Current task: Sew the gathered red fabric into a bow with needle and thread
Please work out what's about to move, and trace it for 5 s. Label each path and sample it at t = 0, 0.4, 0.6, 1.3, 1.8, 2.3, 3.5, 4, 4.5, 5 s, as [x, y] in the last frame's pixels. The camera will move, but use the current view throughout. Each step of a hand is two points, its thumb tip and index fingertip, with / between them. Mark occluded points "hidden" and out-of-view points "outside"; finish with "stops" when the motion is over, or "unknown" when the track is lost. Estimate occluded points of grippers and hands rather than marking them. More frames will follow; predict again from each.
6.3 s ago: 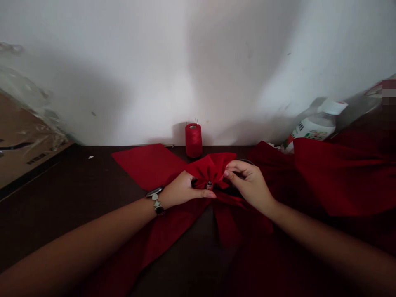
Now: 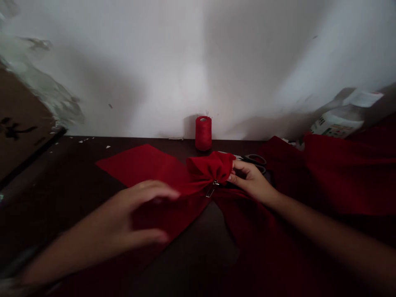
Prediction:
red fabric bow with metal clip: [213, 179] [216, 171] [216, 174] [215, 180] stops
left hand: [169, 235]/[174, 197] [219, 182]/[211, 166] [218, 185]/[213, 168] [219, 193]/[221, 180] [220, 192]/[221, 181] [220, 193]/[219, 186] [217, 191]/[219, 178] [218, 193]/[219, 178] [213, 191]/[214, 179] [218, 193]/[218, 179]
right hand: [224, 177]/[233, 179] [227, 169]/[238, 174] [226, 171]/[236, 176] [228, 175]/[232, 183] [230, 173]/[233, 184] [231, 172]/[233, 182] [233, 175]/[236, 185] [232, 175]/[236, 184] [231, 178]/[236, 187] [232, 177]/[237, 187]

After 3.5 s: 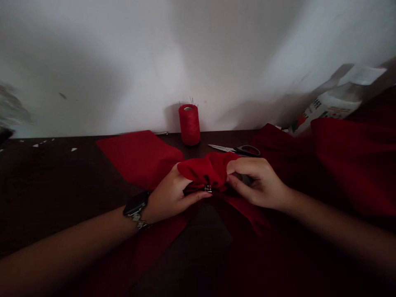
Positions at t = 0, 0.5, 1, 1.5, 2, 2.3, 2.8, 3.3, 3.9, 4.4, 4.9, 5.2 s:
red fabric bow with metal clip: [207, 181] [207, 182] [206, 183] [206, 183] [207, 184] [206, 176] [202, 163] [206, 171] [207, 173] [202, 173] [198, 165] [200, 168]
left hand: [210, 193]/[211, 177] [211, 195]/[211, 177] [205, 193]/[205, 179] [211, 196]/[210, 179] [212, 197]/[211, 189] [210, 187]/[203, 184] [208, 177]/[202, 157] [210, 185]/[195, 184] [212, 189]/[200, 185] [214, 192]/[204, 183] [201, 181]/[194, 177] [205, 188]/[199, 177]
right hand: [227, 175]/[231, 186] [226, 174]/[231, 185] [226, 178]/[232, 189] [226, 177]/[233, 190] [221, 180]/[227, 190] [220, 174]/[222, 179] [220, 190]/[208, 157] [221, 163]/[227, 166] [226, 165]/[237, 172] [218, 190]/[211, 187] [229, 158]/[232, 168] [236, 167]/[226, 164]

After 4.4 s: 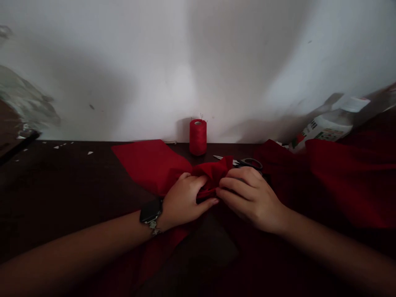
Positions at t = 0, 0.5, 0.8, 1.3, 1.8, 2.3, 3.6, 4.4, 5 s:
red fabric bow with metal clip: [209, 181] [206, 174] [208, 177] [210, 184] [208, 184] [208, 184] [209, 185] [210, 187] [212, 188]
sewing needle: hidden hidden hidden [224, 197] [226, 198] hidden [213, 195] [214, 196] hidden
left hand: [219, 200]/[209, 191] [208, 188]/[201, 184] [211, 195]/[206, 185] [216, 195]/[210, 185] [213, 192]/[208, 193] [213, 191]/[200, 191] [215, 197]/[212, 184] [213, 200]/[216, 183] [216, 205]/[216, 180]
right hand: [224, 197]/[217, 194] [236, 168]/[238, 177] [241, 177]/[232, 173] [226, 192]/[218, 190] [231, 191]/[219, 195] [242, 182]/[242, 183] [229, 216]/[212, 212] [229, 214]/[213, 211] [224, 214]/[214, 217]

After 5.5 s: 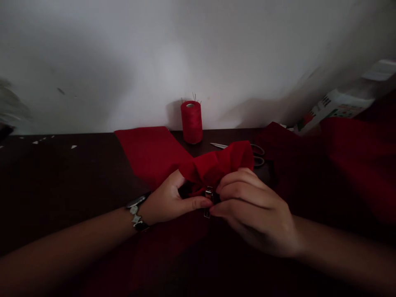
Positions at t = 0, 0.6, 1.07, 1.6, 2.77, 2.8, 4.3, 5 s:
red fabric bow with metal clip: [209, 183] [205, 177] [206, 181] [204, 187] [203, 186] [203, 186] [209, 171] [208, 164]
left hand: [214, 203]/[213, 176] [204, 187]/[210, 169] [206, 194]/[213, 175] [210, 203]/[213, 183] [209, 203]/[210, 184] [209, 202]/[210, 184] [215, 186]/[217, 161] [213, 173]/[206, 164]
right hand: [220, 208]/[217, 216] [225, 173]/[217, 177] [221, 183]/[212, 183] [222, 181]/[216, 175] [217, 184]/[215, 189] [216, 186]/[211, 188] [218, 164]/[219, 161] [265, 123]/[265, 130]

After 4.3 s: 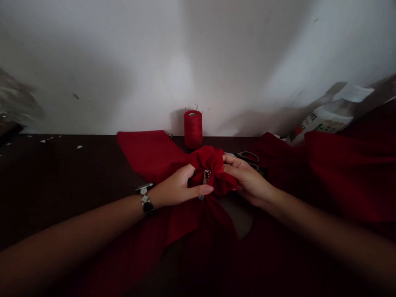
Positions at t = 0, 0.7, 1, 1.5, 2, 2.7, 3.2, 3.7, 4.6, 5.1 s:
red fabric bow with metal clip: [207, 174] [207, 168] [204, 162] [204, 164] [213, 179] [213, 184] [214, 182] [216, 186] [202, 168] [202, 169]
sewing needle: hidden [252, 142] [223, 153] hidden hidden hidden hidden hidden hidden [197, 114]
left hand: [213, 188]/[215, 166] [211, 176]/[205, 168] [205, 167]/[199, 158] [202, 159]/[205, 155] [218, 170]/[211, 156] [213, 178]/[217, 171] [209, 175]/[221, 170] [218, 176]/[226, 173] [205, 152]/[208, 154] [205, 153]/[209, 155]
right hand: [215, 167]/[217, 165] [255, 133]/[256, 139] [228, 151]/[228, 152] [217, 160]/[216, 162] [229, 169]/[222, 147] [239, 151]/[240, 140] [235, 147]/[238, 138] [233, 148]/[237, 142] [210, 132]/[203, 135] [198, 133]/[196, 136]

